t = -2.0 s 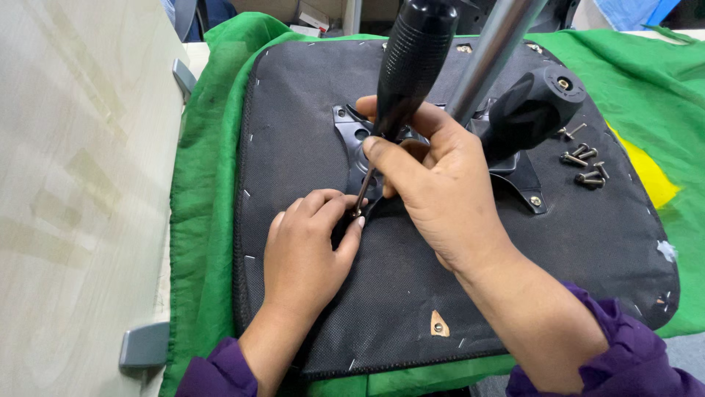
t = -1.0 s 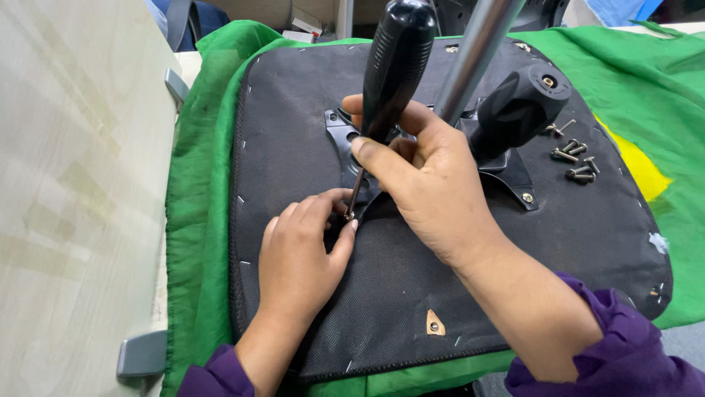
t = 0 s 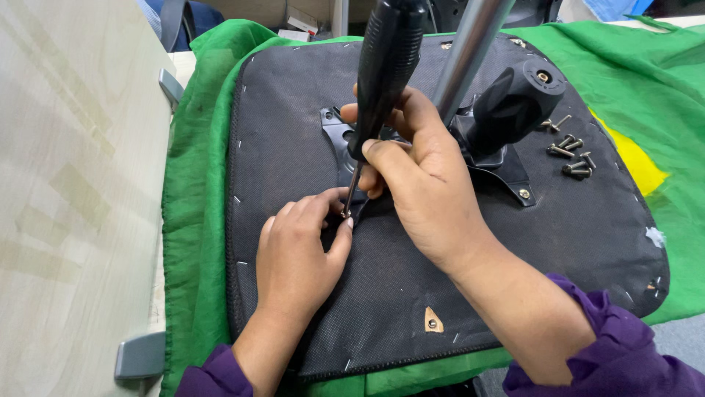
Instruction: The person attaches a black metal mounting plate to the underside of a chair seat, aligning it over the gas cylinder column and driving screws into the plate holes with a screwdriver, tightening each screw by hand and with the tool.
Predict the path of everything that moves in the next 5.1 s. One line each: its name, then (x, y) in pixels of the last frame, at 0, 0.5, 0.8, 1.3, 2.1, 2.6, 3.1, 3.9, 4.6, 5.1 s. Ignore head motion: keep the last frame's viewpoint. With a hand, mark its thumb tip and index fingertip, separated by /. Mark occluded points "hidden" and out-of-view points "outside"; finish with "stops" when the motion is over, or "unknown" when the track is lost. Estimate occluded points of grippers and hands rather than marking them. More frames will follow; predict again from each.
black-handled screwdriver: (374, 105) (388, 107) (376, 110) (365, 110) (348, 109) (347, 111) (355, 109) (359, 108) (351, 109) (370, 108)
right hand: (374, 148)/(368, 96) (372, 150)/(361, 109) (350, 158)/(365, 123) (354, 164)/(344, 114) (349, 158)/(341, 130) (353, 162)/(347, 128) (353, 162)/(362, 122) (344, 163)/(356, 124) (348, 162)/(359, 130) (365, 152)/(349, 131)

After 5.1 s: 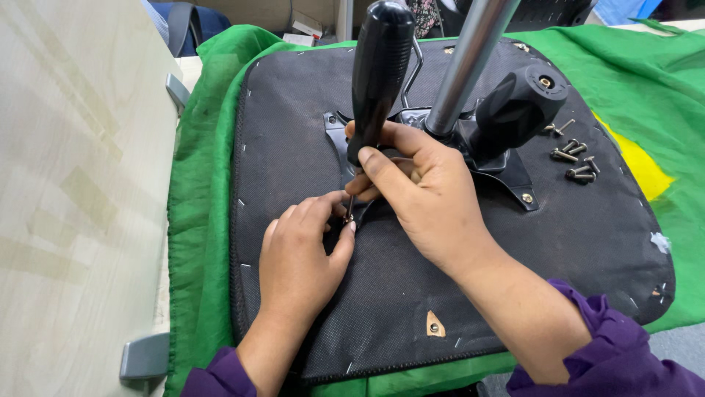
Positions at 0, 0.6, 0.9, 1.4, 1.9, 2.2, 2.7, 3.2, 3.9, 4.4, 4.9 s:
black-handled screwdriver: (371, 110) (368, 113) (375, 118) (383, 112) (395, 104) (384, 155) (378, 202) (424, 213) (438, 210) (455, 209) (455, 209)
left hand: (351, 225)/(343, 199) (350, 226)/(345, 198) (350, 226)/(345, 198) (350, 226)/(346, 198) (349, 226)/(345, 198) (348, 226)/(344, 199) (350, 226)/(342, 207) (349, 226)/(343, 206) (342, 231)/(339, 206) (330, 230)/(331, 218) (334, 232)/(344, 216)
right hand: (366, 154)/(350, 133) (358, 158)/(345, 130) (356, 164)/(346, 130) (354, 165)/(355, 116) (384, 134)/(382, 97) (377, 178)/(385, 147) (368, 218)/(363, 183) (424, 225)/(412, 197) (415, 214)/(394, 202) (357, 241)/(349, 213) (359, 238)/(360, 219)

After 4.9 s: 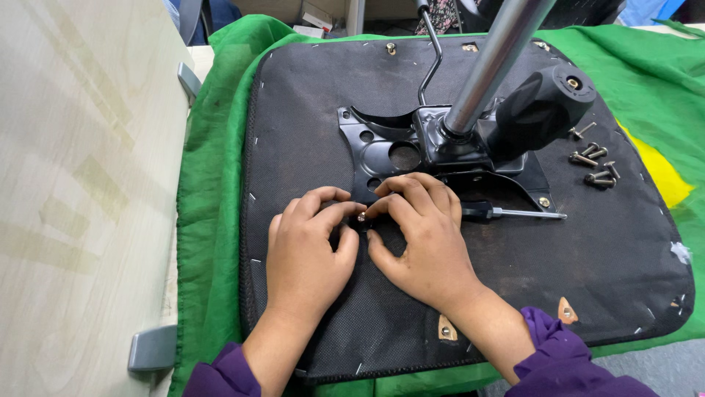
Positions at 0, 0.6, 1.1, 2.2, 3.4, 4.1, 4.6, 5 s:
left hand: (347, 229)/(357, 212) (346, 228)/(358, 211) (343, 227)/(353, 211) (342, 228)/(354, 211) (345, 226)/(350, 209) (340, 223)/(348, 204) (340, 225)/(347, 202) (337, 225)/(342, 204)
right hand: (372, 236)/(373, 216) (374, 236)/(375, 215) (372, 236)/(371, 216) (371, 235)/(372, 216) (366, 231)/(367, 212) (375, 238)/(367, 209) (410, 245)/(410, 190) (418, 243)/(424, 184)

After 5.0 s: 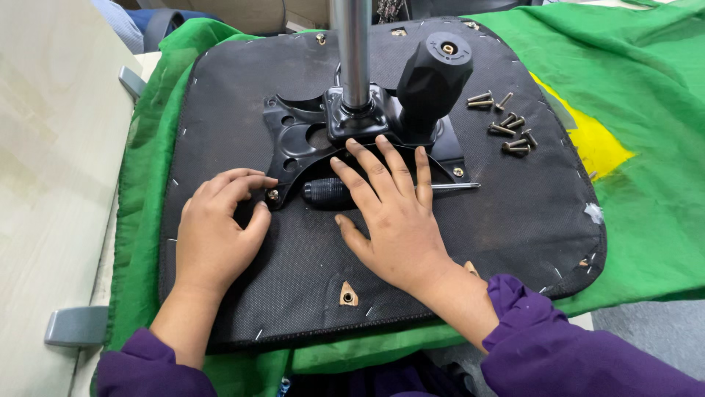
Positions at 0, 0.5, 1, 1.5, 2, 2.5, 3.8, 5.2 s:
metal screw: (273, 195) (273, 195) (273, 195) (273, 195) (273, 195) (273, 195) (273, 195) (285, 185)
left hand: (263, 207)/(268, 186) (262, 205)/(267, 187) (258, 202)/(265, 187) (256, 200)/(263, 184) (258, 198)/(265, 183) (262, 206)/(268, 195) (275, 187)/(283, 185) (271, 190)/(289, 191)
right hand: (340, 220)/(337, 160) (340, 220)/(335, 171) (344, 221)/(339, 174) (345, 220)/(340, 174) (347, 219)/(341, 173) (348, 217)/(343, 174) (313, 222)/(299, 175) (299, 215)/(301, 201)

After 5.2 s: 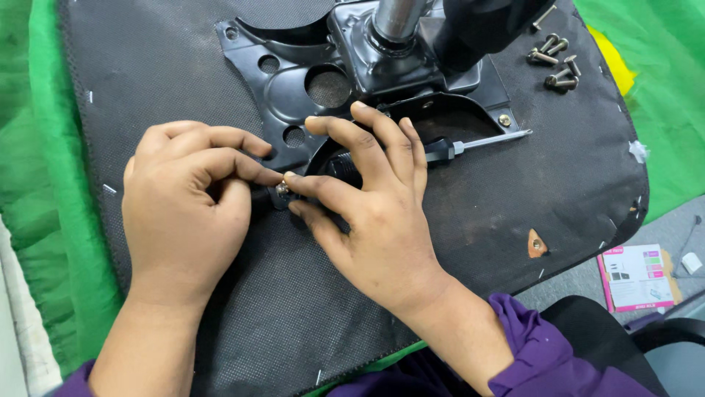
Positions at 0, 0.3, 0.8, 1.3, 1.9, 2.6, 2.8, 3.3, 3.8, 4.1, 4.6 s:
metal screw: (283, 187) (286, 186) (282, 173) (279, 175) (276, 178) (277, 181) (278, 180) (278, 180) (280, 179) (277, 182) (280, 192)
left hand: (238, 176)/(268, 175) (251, 203)/(274, 185) (270, 208)/(254, 170) (281, 219)/(269, 163) (286, 221)/(265, 181) (294, 225)/(263, 183) (298, 231)/(276, 175) (295, 228)/(258, 170) (297, 228)/(268, 184) (294, 227)/(251, 164) (212, 194)/(158, 138)
right hand: (296, 212)/(295, 192) (300, 213)/(299, 190) (303, 204)/(294, 167) (302, 204)/(295, 166) (298, 208)/(289, 182) (299, 210)/(288, 185) (303, 209)/(295, 191) (304, 210)/(291, 180) (305, 207)/(295, 188) (302, 211)/(291, 186) (284, 201)/(299, 193)

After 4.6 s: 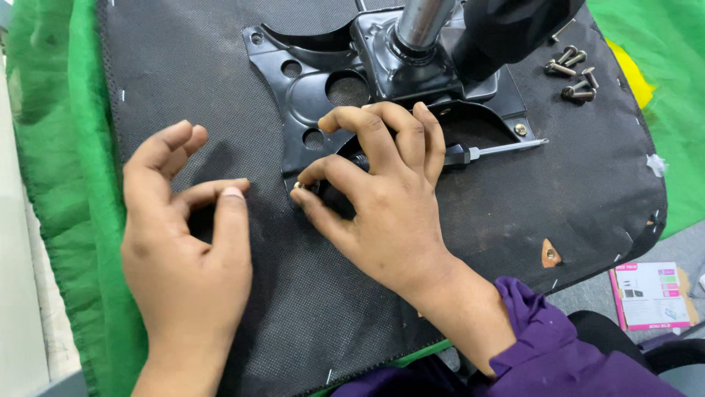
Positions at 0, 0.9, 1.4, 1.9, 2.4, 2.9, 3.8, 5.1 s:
left hand: (230, 188)/(179, 131) (234, 183)/(202, 131) (240, 186)/(229, 148) (244, 188)/(236, 154) (247, 191)/(243, 158) (251, 190)/(247, 158) (272, 129)/(268, 117) (278, 135)/(274, 120)
right hand: (299, 197)/(314, 189) (304, 201)/(311, 183) (304, 204)/(314, 193) (303, 204)/(313, 188) (304, 202)/(311, 191) (303, 202)/(320, 193) (305, 195)/(318, 176) (312, 200)/(319, 182)

